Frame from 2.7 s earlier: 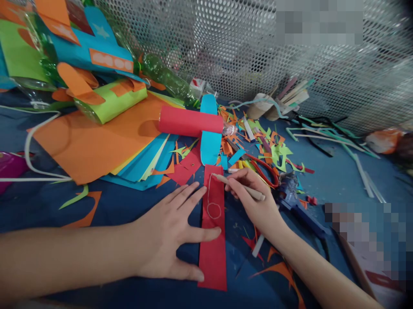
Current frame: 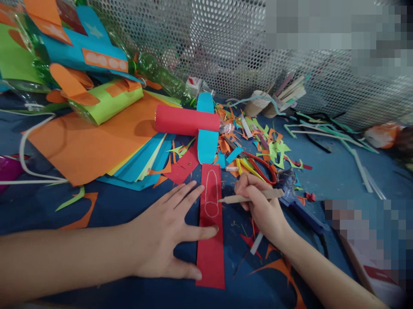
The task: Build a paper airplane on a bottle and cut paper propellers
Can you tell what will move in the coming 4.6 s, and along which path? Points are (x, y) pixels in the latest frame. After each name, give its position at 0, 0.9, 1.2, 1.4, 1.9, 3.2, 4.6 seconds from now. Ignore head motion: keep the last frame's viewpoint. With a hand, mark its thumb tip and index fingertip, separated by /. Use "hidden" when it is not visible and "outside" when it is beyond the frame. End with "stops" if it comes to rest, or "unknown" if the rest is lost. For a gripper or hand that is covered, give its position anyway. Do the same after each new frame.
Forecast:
red paper strip with propeller outline: (211, 221) (210, 200) stops
beige marker pen: (251, 197) (256, 193) (240, 199) (238, 199) (236, 201) (250, 191) (247, 203)
left hand: (198, 284)/(219, 233) (198, 247)/(214, 208) (195, 265)/(214, 225) (196, 265)/(215, 229) (197, 267)/(216, 233) (183, 306)/(217, 246) (183, 301)/(217, 245)
right hand: (238, 187)/(243, 196) (249, 176)/(247, 188) (225, 186)/(236, 195) (224, 188)/(234, 196) (221, 192)/(232, 200) (238, 178)/(248, 190) (233, 198)/(248, 203)

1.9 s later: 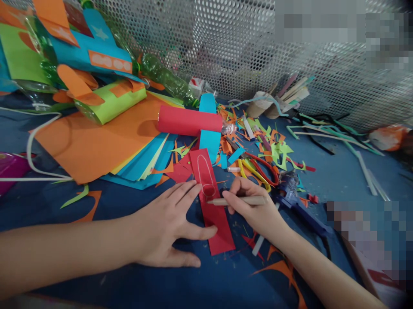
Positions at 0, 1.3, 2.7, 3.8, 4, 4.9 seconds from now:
beige marker pen: (237, 201) (252, 192) (249, 204) (240, 217) (239, 217) (249, 207)
left hand: (199, 266)/(217, 233) (184, 304)/(218, 246) (185, 300)/(219, 245) (183, 305)/(215, 245) stops
right hand: (223, 192)/(234, 201) (240, 178)/(250, 191) (234, 198)/(250, 204) (224, 210)/(240, 215) (223, 209)/(238, 217) (232, 199)/(246, 206)

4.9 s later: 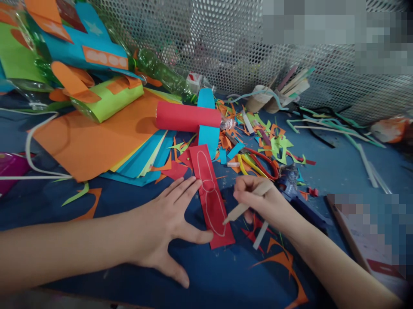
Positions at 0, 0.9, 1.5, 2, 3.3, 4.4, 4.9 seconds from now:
red paper strip with propeller outline: (210, 195) (203, 202) (191, 199) (189, 200) (189, 200) (188, 199) (186, 192)
beige marker pen: (248, 201) (264, 169) (255, 165) (281, 163) (273, 163) hidden hidden
small marker cap: (233, 165) (233, 165) (235, 159) (237, 154) (238, 157) hidden hidden
red bottle airplane with blue wings: (194, 118) (194, 118) (194, 118) (194, 118) (194, 118) (194, 118) (199, 109)
left hand: (184, 294)/(216, 239) (199, 256)/(213, 213) (202, 176)/(204, 173) (242, 164)/(234, 163) (245, 160)/(247, 158) (217, 181)/(216, 177) (214, 180)/(221, 176)
right hand: (231, 193)/(246, 200) (258, 163)/(256, 163) (247, 164)/(243, 160) (297, 152)/(300, 172) (297, 147)/(294, 170) (255, 168)/(255, 167) (260, 163)/(255, 158)

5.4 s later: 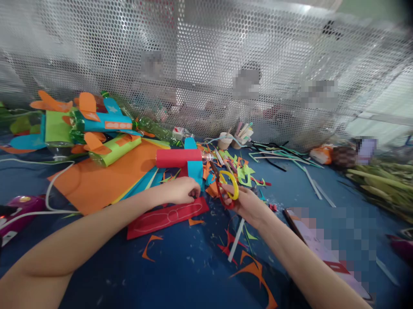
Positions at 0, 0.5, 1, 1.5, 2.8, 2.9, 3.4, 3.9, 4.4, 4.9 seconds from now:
red paper strip with propeller outline: (170, 215) (169, 220) (200, 198) (210, 191) (201, 162) (201, 163) stops
scissors with yellow and red handles: (224, 183) (228, 181) (225, 185) (233, 178) (225, 196) (224, 198) (224, 197) stops
left hand: (193, 200)/(198, 200) (195, 201)/(205, 187) (203, 168)/(200, 167) (212, 174)/(216, 176) (198, 153)/(195, 162) (200, 154)/(196, 163) (201, 156)/(197, 164) (202, 157)/(193, 166) stops
right hand: (220, 188)/(223, 189) (221, 183)/(227, 189) (213, 193)/(220, 195) (216, 190)/(225, 188) unknown

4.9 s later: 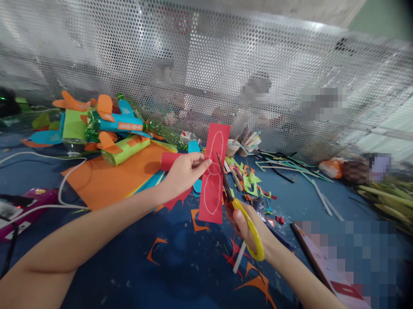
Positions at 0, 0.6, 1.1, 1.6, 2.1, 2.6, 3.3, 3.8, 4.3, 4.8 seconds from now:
red paper strip with propeller outline: (214, 172) (216, 172) (218, 176) (219, 176) (219, 176) (219, 177) (217, 180) stops
left hand: (213, 162)/(204, 171) (216, 166)/(213, 170) (217, 169)/(214, 173) (219, 170)/(217, 173) (219, 170)/(219, 171) (218, 169)/(219, 171) (219, 169)/(219, 170) (220, 172)/(217, 174) stops
right hand: (229, 209)/(230, 218) (230, 206)/(233, 219) (232, 207)/(223, 213) (235, 205)/(230, 217) (232, 204)/(231, 217) (232, 206)/(229, 216) (232, 207)/(220, 212) (232, 206)/(224, 216) stops

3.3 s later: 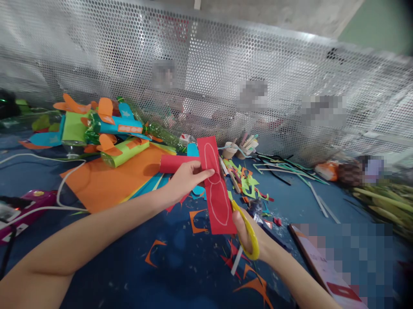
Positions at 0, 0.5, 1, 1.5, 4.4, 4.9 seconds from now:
red paper strip with propeller outline: (216, 182) (217, 184) (217, 184) (217, 184) (219, 191) (220, 190)
scissors with yellow and red handles: (235, 206) (236, 206) (236, 205) (236, 205) hidden (241, 214)
left hand: (217, 171)/(217, 173) (218, 174)/(215, 177) (217, 174)/(215, 177) (218, 174)/(216, 177) (218, 179)/(217, 181) (218, 179)/(218, 182)
right hand: (229, 209)/(218, 214) (230, 208)/(222, 218) (230, 206)/(225, 218) (229, 206)/(224, 220) unknown

